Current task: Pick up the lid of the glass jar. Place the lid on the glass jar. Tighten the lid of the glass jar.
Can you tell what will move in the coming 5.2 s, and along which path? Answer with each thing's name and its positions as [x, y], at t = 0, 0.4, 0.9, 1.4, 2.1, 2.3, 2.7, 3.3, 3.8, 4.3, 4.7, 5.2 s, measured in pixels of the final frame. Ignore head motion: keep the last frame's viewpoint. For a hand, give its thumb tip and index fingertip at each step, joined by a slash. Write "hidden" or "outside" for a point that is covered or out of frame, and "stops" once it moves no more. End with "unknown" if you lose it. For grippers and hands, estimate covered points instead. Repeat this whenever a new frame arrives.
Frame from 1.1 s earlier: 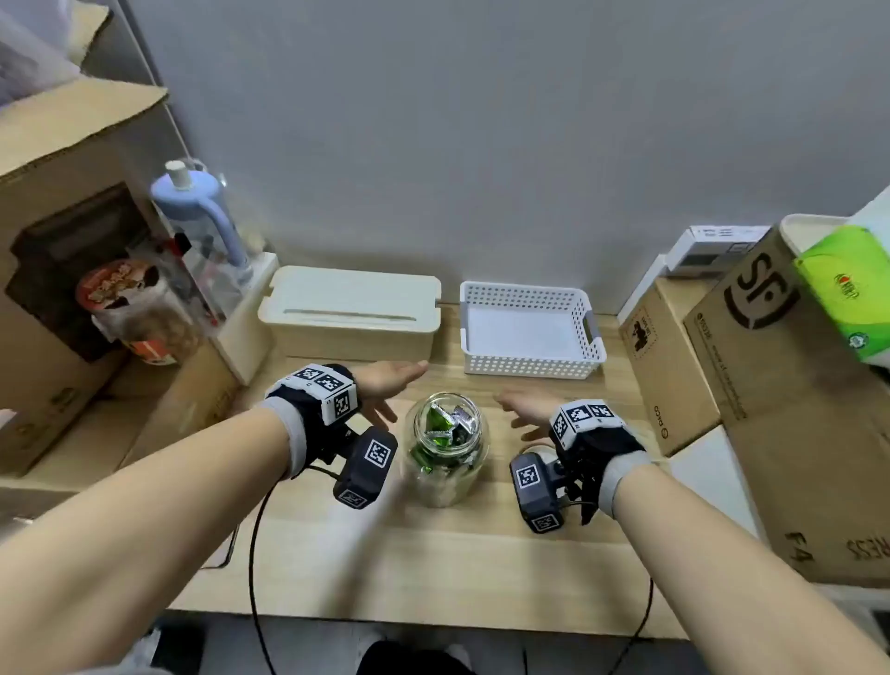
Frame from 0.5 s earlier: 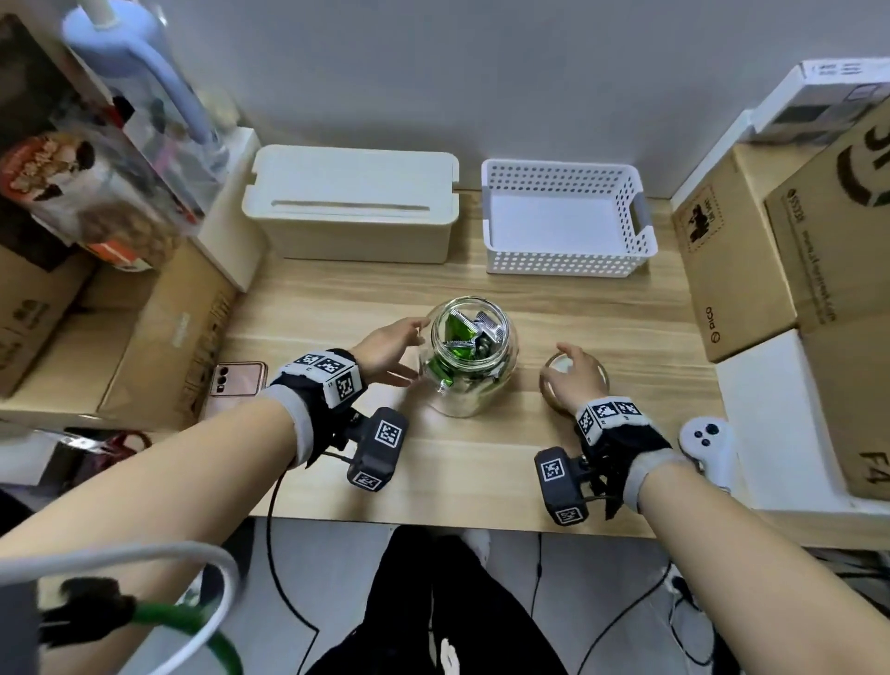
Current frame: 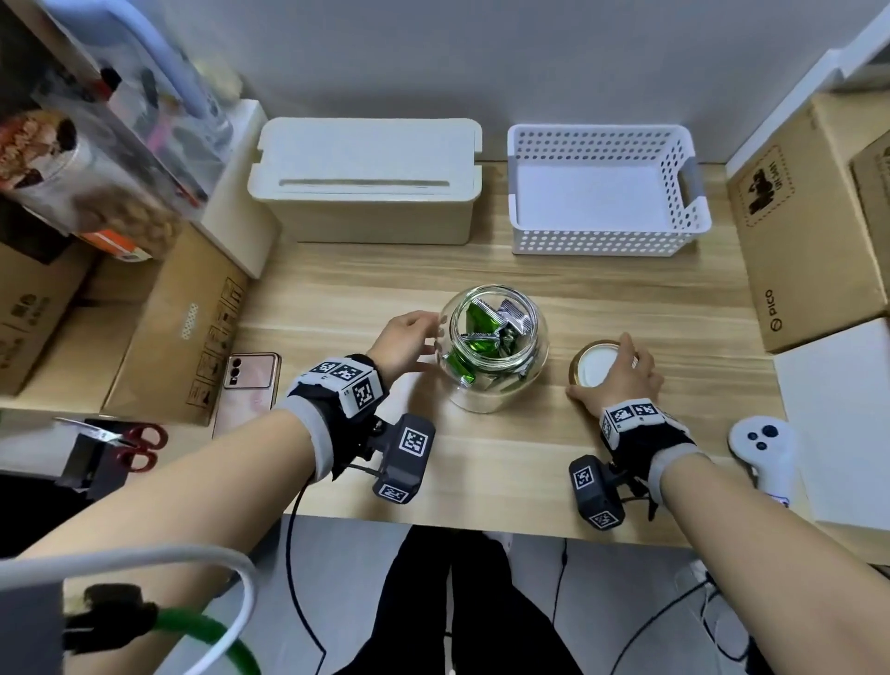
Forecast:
round wooden jar lid: [601, 370] [611, 310] [494, 271] [503, 294] [512, 326] [510, 327] [508, 329] [510, 321] [493, 322] [487, 324] stops
left hand: [436, 322]/[451, 322] [429, 276]/[450, 275] [536, 216]/[534, 200] [519, 345]/[522, 241] [535, 376]/[548, 281] [540, 369]/[543, 276] [537, 364]/[542, 277] [547, 359]/[541, 279] [478, 405]/[448, 281] [489, 395]/[474, 287] stops
right hand: [567, 391]/[626, 337] [575, 315]/[650, 269] [463, 298]/[512, 202] [570, 251]/[561, 247] [554, 284]/[544, 278] [548, 282]/[532, 281] [551, 289]/[529, 287] [540, 281]/[521, 285] [477, 333]/[489, 247] [482, 378]/[467, 268] [498, 395]/[466, 272] [474, 382]/[480, 278]

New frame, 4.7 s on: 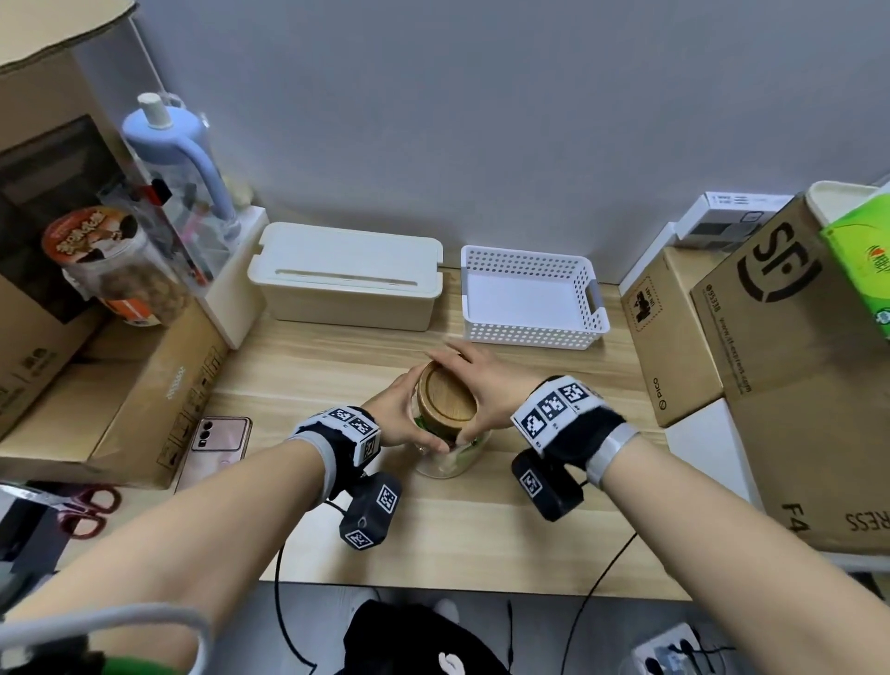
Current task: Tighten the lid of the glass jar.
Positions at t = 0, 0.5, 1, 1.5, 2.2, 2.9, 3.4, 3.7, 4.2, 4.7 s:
round wooden jar lid: [451, 394] [448, 391] [449, 397] [447, 393] [448, 392] [449, 391] [451, 387] [458, 386] [457, 377] [457, 377]
left hand: [450, 450]/[437, 366] [447, 449]/[437, 363] [450, 449]/[436, 368] [449, 450]/[438, 366] [457, 451]/[435, 369] [456, 449]/[433, 366] [457, 445]/[435, 364] [454, 447]/[432, 363] [398, 419]/[426, 383] [396, 427]/[402, 395]
right hand: [457, 446]/[433, 350] [438, 436]/[443, 355] [459, 441]/[428, 364] [437, 436]/[437, 356] [426, 420]/[429, 364] [427, 421]/[426, 362] [424, 411]/[428, 361] [464, 355]/[474, 328] [501, 383]/[483, 389] [499, 403]/[489, 411]

